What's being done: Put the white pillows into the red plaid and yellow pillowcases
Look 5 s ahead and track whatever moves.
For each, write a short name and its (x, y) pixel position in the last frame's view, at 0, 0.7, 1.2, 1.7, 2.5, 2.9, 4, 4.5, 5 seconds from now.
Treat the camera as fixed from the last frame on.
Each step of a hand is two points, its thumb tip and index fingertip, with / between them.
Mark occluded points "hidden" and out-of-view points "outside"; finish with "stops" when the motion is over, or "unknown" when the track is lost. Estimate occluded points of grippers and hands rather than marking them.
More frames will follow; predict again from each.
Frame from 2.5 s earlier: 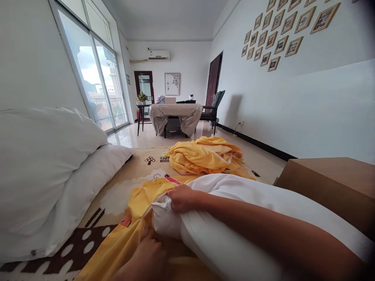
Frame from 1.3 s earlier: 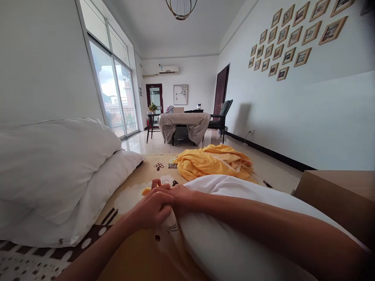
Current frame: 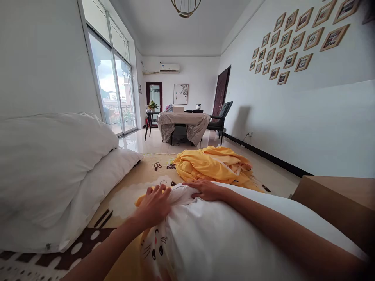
white pillow: (246, 230) (258, 236) (269, 238) (256, 233) (261, 218) (261, 215) (250, 213) (229, 212) (235, 212)
yellow pillowcase with rabbit print: (146, 238) (145, 239) (151, 213) (153, 208) (156, 203) (155, 203) (164, 210) (166, 212) (167, 215)
left hand: (165, 205)/(169, 199) (166, 181)/(169, 180) (193, 191)/(197, 187) (185, 198)/(190, 195) (187, 186)/(192, 184) (185, 207)/(187, 212) (203, 253)/(206, 241) (157, 200)/(161, 199) (142, 208)/(142, 205)
right hand: (191, 198)/(182, 183) (189, 209)/(178, 200) (188, 202)/(184, 199) (222, 195)/(220, 192) (219, 172)/(220, 166) (210, 229)/(202, 202) (194, 215)/(189, 211) unknown

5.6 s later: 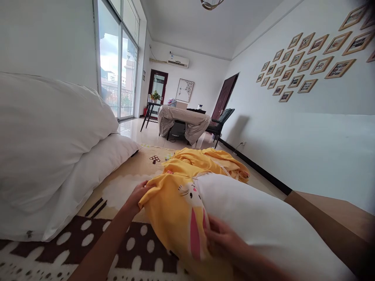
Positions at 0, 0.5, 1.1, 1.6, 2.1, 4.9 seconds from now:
white pillow: (258, 222) (259, 221) (253, 226) (250, 222) (245, 216) (241, 210)
yellow pillowcase with rabbit print: (176, 215) (183, 218) (183, 212) (177, 217) (178, 217) (174, 218)
left hand: (158, 188)/(156, 185) (147, 184)/(145, 183) (144, 185)/(145, 187) (153, 202)/(152, 201) (151, 185)/(153, 187) (149, 177)/(154, 174)
right hand: (202, 230)/(188, 220) (235, 232)/(222, 228) (212, 190)/(210, 182) (179, 201)/(178, 203) (162, 179)/(156, 182) (150, 181)/(155, 186)

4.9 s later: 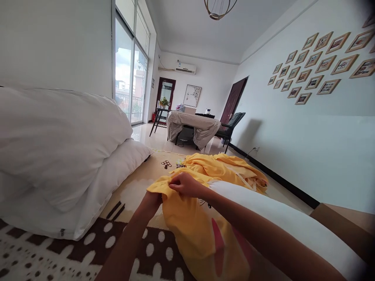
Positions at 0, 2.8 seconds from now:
white pillow: (272, 222) (284, 232)

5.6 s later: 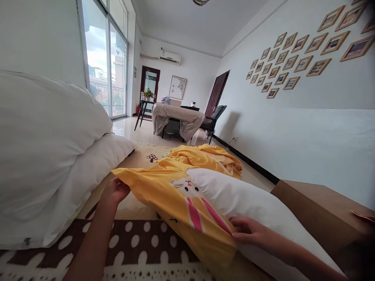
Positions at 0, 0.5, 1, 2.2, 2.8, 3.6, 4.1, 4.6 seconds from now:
white pillow: (255, 215) (251, 215) (241, 205) (241, 205) (241, 205) (234, 198) stops
yellow pillowcase with rabbit print: (179, 205) (180, 202) hidden (176, 207) (176, 207) (173, 202) stops
right hand: (229, 233)/(222, 234) (199, 182)/(202, 185) (178, 173)/(178, 175) (143, 174)/(145, 174) (144, 173)/(145, 175) (148, 172)/(147, 171) (151, 171)/(147, 171) (155, 174)/(150, 176)

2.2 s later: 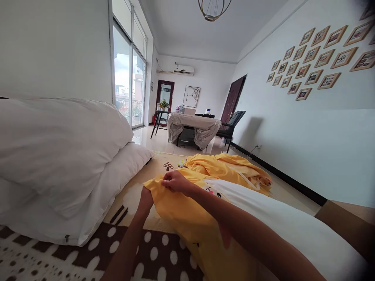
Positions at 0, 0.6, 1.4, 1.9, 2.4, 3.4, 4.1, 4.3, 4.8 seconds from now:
white pillow: (272, 226) (272, 226) (267, 220) (262, 218) (264, 218) (268, 219) (269, 218) (270, 219) (280, 218)
yellow pillowcase with rabbit print: (196, 222) (197, 222) (192, 216) (191, 216) (194, 216) (192, 214) (197, 217) (197, 217) (202, 218)
left hand: (163, 186)/(160, 183) (166, 186)/(165, 183) (156, 181)/(157, 178) (155, 178)/(156, 175) (158, 181)/(161, 176) (154, 178)/(156, 167) (150, 173)/(152, 169) (151, 173)/(151, 174) (151, 172)/(155, 170)
right hand: (162, 183)/(164, 184) (163, 182)/(164, 185) (166, 181)/(165, 180) (169, 180)/(165, 180) (173, 184)/(168, 186) (165, 167)/(166, 168) (170, 173)/(163, 174) (172, 181)/(163, 186) (165, 175)/(162, 179)

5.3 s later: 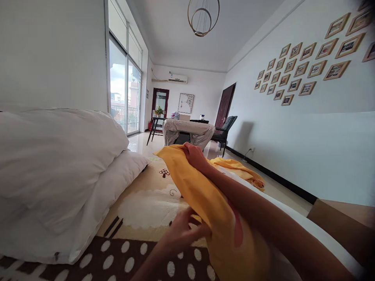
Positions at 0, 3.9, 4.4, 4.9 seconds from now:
white pillow: (275, 219) (265, 232) (261, 239) (253, 236)
yellow pillowcase with rabbit print: (214, 207) (182, 214) (185, 212) (177, 218)
left hand: (210, 229)/(210, 217) (135, 193)/(136, 188) (136, 192)/(138, 188) (136, 191)/(127, 198)
right hand: (184, 148)/(181, 152) (227, 229)/(226, 237) (203, 194)/(209, 196) (181, 194)/(185, 193)

